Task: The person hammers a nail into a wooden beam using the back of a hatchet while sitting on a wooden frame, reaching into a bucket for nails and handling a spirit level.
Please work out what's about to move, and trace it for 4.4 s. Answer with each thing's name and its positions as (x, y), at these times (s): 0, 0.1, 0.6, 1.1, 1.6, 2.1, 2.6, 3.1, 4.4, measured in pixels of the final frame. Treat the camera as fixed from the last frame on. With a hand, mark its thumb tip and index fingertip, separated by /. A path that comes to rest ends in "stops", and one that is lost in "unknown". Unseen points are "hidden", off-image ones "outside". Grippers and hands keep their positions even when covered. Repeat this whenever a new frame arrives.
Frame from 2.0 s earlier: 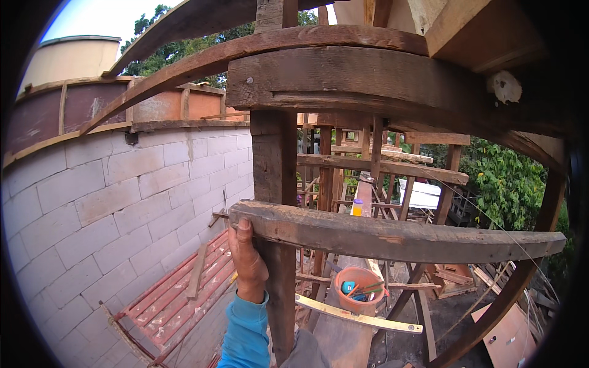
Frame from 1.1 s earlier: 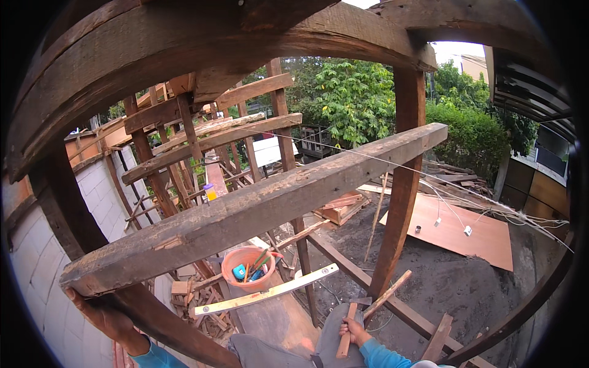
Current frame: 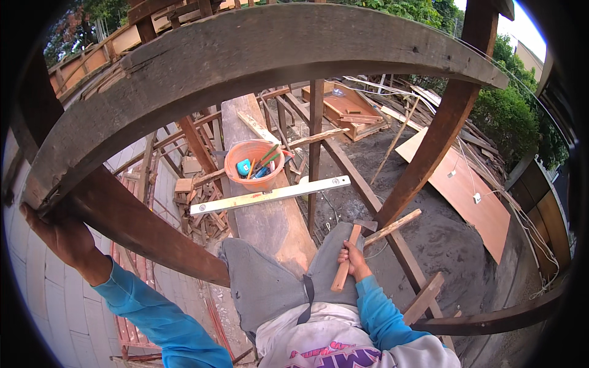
hatchet with wooden handle: (348, 253) (340, 251) (272, 234) (268, 219) (269, 217) (271, 215) stops
left hand: (32, 210)/(35, 184) (31, 210)/(34, 184) (40, 247)/(44, 204) (140, 235)/(118, 225) (142, 239)/(120, 230) (142, 240)/(118, 233) (139, 237)/(117, 230) stops
right hand: (344, 241)/(344, 246) (336, 242)/(337, 246) (291, 257)/(297, 249) (289, 242)/(291, 233) (263, 188)/(258, 179) (260, 191)/(259, 190) (272, 221)/(268, 215) (269, 208)/(271, 207) (265, 205)/(266, 207)

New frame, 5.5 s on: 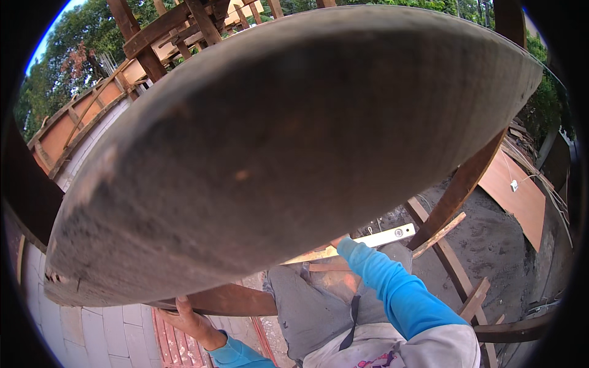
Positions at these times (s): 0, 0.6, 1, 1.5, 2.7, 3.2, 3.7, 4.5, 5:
hatchet with wooden handle: (326, 267) (326, 267) (326, 267) (331, 275) (249, 352) (177, 347) (150, 316) (189, 335) (183, 337)
steel nail: hidden hidden (314, 279) (157, 327) (89, 301) (84, 294) (85, 295) hidden hidden
left hand: (178, 294)/(154, 283) (188, 299)/(161, 302) (314, 283)/(311, 275) (166, 324)/(162, 316) (99, 271)/(81, 279) (104, 267)/(81, 281) (100, 268)/(87, 282) (97, 277)/(100, 206) (62, 278)/(70, 205)
right hand: (313, 225)/(316, 226) (312, 231)/(311, 234) (326, 274)/(324, 278) (346, 271)/(347, 255) (301, 299)/(303, 287) (238, 297)/(240, 290) (237, 283)/(239, 276) (265, 276)/(263, 262) (258, 280)/(265, 271)

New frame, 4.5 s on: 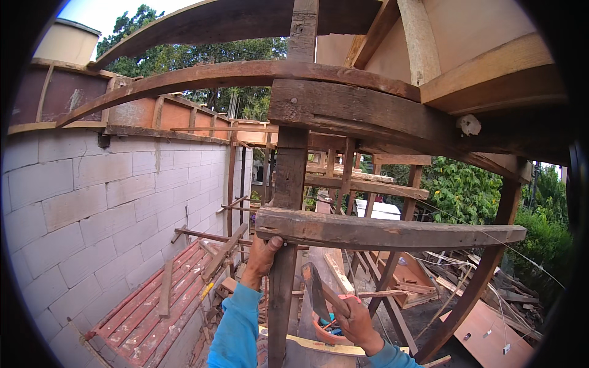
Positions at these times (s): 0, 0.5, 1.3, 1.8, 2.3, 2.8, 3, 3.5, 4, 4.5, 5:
hatchet with wooden handle: (327, 294) (325, 293) (358, 283) (336, 289) (330, 294) (301, 291) (305, 314) (295, 310) (307, 273) (309, 321) (310, 281)
left hand: (278, 242)/(276, 216) (261, 221)/(270, 198) (240, 217)/(265, 207) (237, 215)/(262, 205) (257, 213)/(272, 198) (259, 213)/(277, 195) (259, 214)/(273, 195) (252, 212)/(268, 194) (249, 211)/(267, 202) (240, 211)/(259, 200) unknown
right hand: (335, 310)/(339, 301) (327, 312)/(334, 309) (333, 315)/(338, 317) (327, 316)/(336, 311) (329, 319)/(337, 314) (321, 303)/(329, 298) (318, 308)/(328, 301) (310, 313)/(318, 304) (321, 293)/(330, 283) (313, 307)/(324, 299) (321, 293)/(330, 288)

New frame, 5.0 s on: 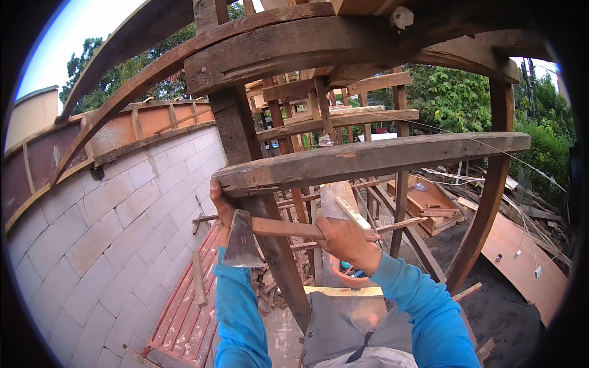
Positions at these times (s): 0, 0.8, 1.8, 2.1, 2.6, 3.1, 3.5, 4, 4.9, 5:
hatchet with wooden handle: (276, 229) (281, 225) (270, 258) (282, 261) (358, 272) (362, 296) (355, 314) (349, 315) (363, 307) (363, 308)
right hand: (313, 239)/(319, 232) (309, 259)/(316, 252) (315, 248)/(316, 241) (323, 254)/(325, 246) (360, 292)/(364, 292) (369, 316)/(373, 317) (365, 329)/(370, 330) (357, 328)/(365, 328) (371, 317)/(377, 311) (371, 318)/(377, 312)

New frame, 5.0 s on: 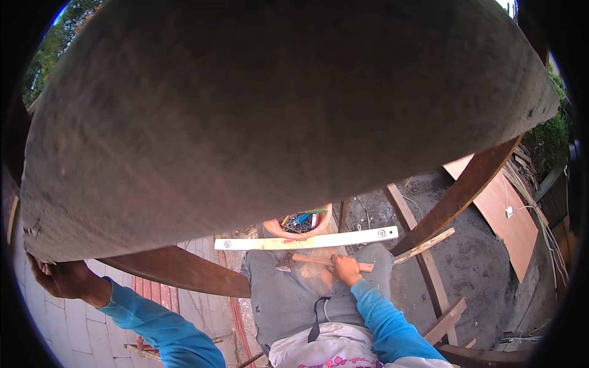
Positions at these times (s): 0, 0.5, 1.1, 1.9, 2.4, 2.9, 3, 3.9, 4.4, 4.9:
hatchet with wooden handle: (316, 261) (315, 260) (325, 253) (333, 243) (326, 245) stops
yellow spirit level: (306, 242) (306, 242) (306, 242) (306, 242) (297, 243) (319, 240) (306, 243) (309, 239) stops
left hand: (34, 263)/(27, 241) (42, 259)/(34, 244) (33, 252)/(26, 208) unknown
right hand: (329, 269)/(335, 260) (325, 267)/(334, 259) (333, 262)/(340, 253) (347, 250)/(345, 240) (344, 243)/(345, 234) (322, 254)/(325, 247) (304, 247)/(307, 241) (300, 221)/(302, 221) (300, 210)/(304, 210) (300, 209)/(302, 208)

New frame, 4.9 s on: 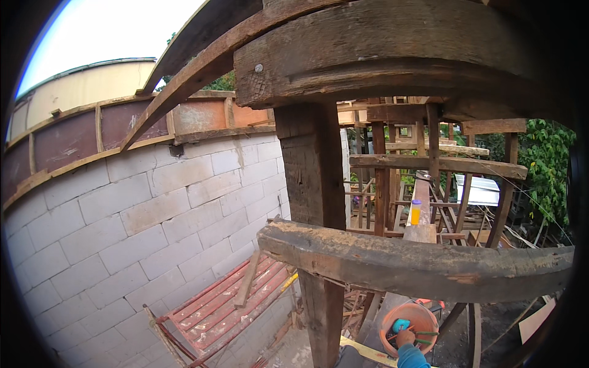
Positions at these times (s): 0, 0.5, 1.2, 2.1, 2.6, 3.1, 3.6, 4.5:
steel nail: hidden hidden hidden (388, 366) outside outside (479, 365) hidden
left hand: (292, 367)/(278, 358) (293, 366)/(282, 358) (299, 367)/(291, 360) outside/(326, 365) outside outside (416, 367)/(415, 365) unknown
right hand: (400, 334)/(402, 335) (397, 336)/(399, 337) (395, 340)/(398, 339) (384, 367)/outside outside unknown

